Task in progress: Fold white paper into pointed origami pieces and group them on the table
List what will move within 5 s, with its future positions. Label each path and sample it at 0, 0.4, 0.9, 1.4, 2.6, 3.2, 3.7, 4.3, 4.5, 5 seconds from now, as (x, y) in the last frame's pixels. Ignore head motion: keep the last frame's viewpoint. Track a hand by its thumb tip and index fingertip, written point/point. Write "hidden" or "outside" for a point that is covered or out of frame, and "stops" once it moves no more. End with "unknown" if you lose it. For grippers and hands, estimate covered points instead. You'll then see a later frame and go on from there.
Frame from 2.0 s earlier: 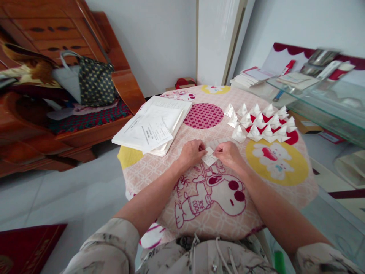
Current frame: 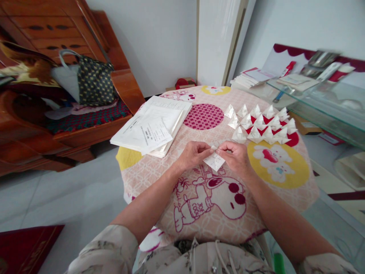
small folded white origami paper: (214, 160) (215, 160) (211, 155) (212, 153) (211, 158) (217, 160) (220, 163) (217, 163) stops
left hand: (214, 151)/(210, 158) (215, 151)/(205, 160) (208, 145)/(203, 155) (208, 144)/(204, 154) (211, 147)/(202, 156) (213, 148)/(210, 161) (213, 163)/(207, 168) (219, 162)/(214, 163) stops
right hand: (218, 150)/(220, 155) (217, 150)/(220, 156) (218, 152)/(220, 150) (218, 151)/(219, 147) (216, 152)/(218, 157) (218, 152)/(221, 155) (220, 153)/(223, 157) (216, 153)/(220, 157) stops

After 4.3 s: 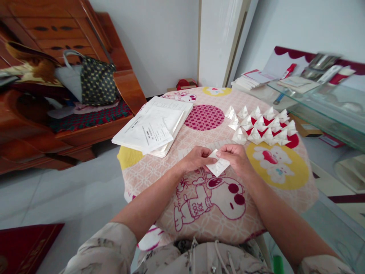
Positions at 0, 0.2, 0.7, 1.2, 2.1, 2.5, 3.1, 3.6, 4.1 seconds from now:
small folded white origami paper: (217, 164) (217, 164) (216, 163) (216, 162) (218, 159) (213, 162) (211, 160) (209, 155) (209, 148)
left hand: (219, 162)/(214, 164) (219, 162)/(215, 164) (219, 163)/(216, 165) (215, 161)/(215, 155) (210, 161)/(216, 150) (216, 159)/(213, 159) (214, 158)/(213, 158) (211, 153)/(211, 153) (211, 149)/(205, 148)
right hand: (216, 153)/(220, 157) (216, 153)/(220, 157) (214, 154)/(218, 157) (216, 153)/(220, 157) (218, 150)/(220, 153) (213, 153)/(214, 156) (216, 159)/(218, 162) (217, 151)/(218, 157) (214, 153)/(213, 152)

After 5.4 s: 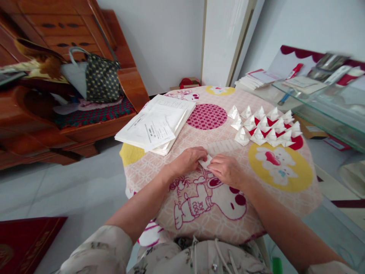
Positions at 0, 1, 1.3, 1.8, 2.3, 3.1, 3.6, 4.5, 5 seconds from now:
left hand: (196, 161)/(206, 162) (204, 159)/(200, 164) (204, 159)/(199, 163) (204, 160)/(200, 163) (203, 159)/(200, 163) (203, 159)/(200, 161) (203, 159)/(200, 161) (204, 162)/(202, 158) (194, 161)/(200, 157)
right hand: (210, 168)/(213, 175) (217, 163)/(220, 168) (218, 162)/(221, 167) (219, 163)/(219, 167) (219, 163)/(220, 168) (215, 163)/(217, 165) (214, 158)/(214, 158) (211, 161)/(209, 161) (209, 161)/(210, 160)

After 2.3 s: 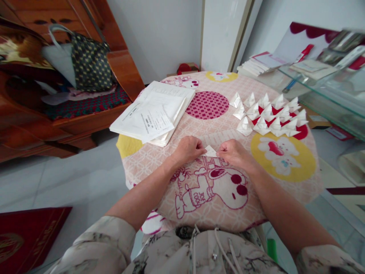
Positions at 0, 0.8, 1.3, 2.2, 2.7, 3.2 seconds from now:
left hand: (204, 150)/(200, 154) (204, 150)/(201, 152) (203, 150)/(201, 152) (204, 153)/(202, 149) (194, 152)/(201, 148) (204, 154)/(204, 147)
right hand: (220, 154)/(221, 159) (215, 154)/(218, 156) (215, 149)/(215, 149) (211, 152)/(210, 152) (210, 152)/(211, 151) (211, 151)/(213, 149)

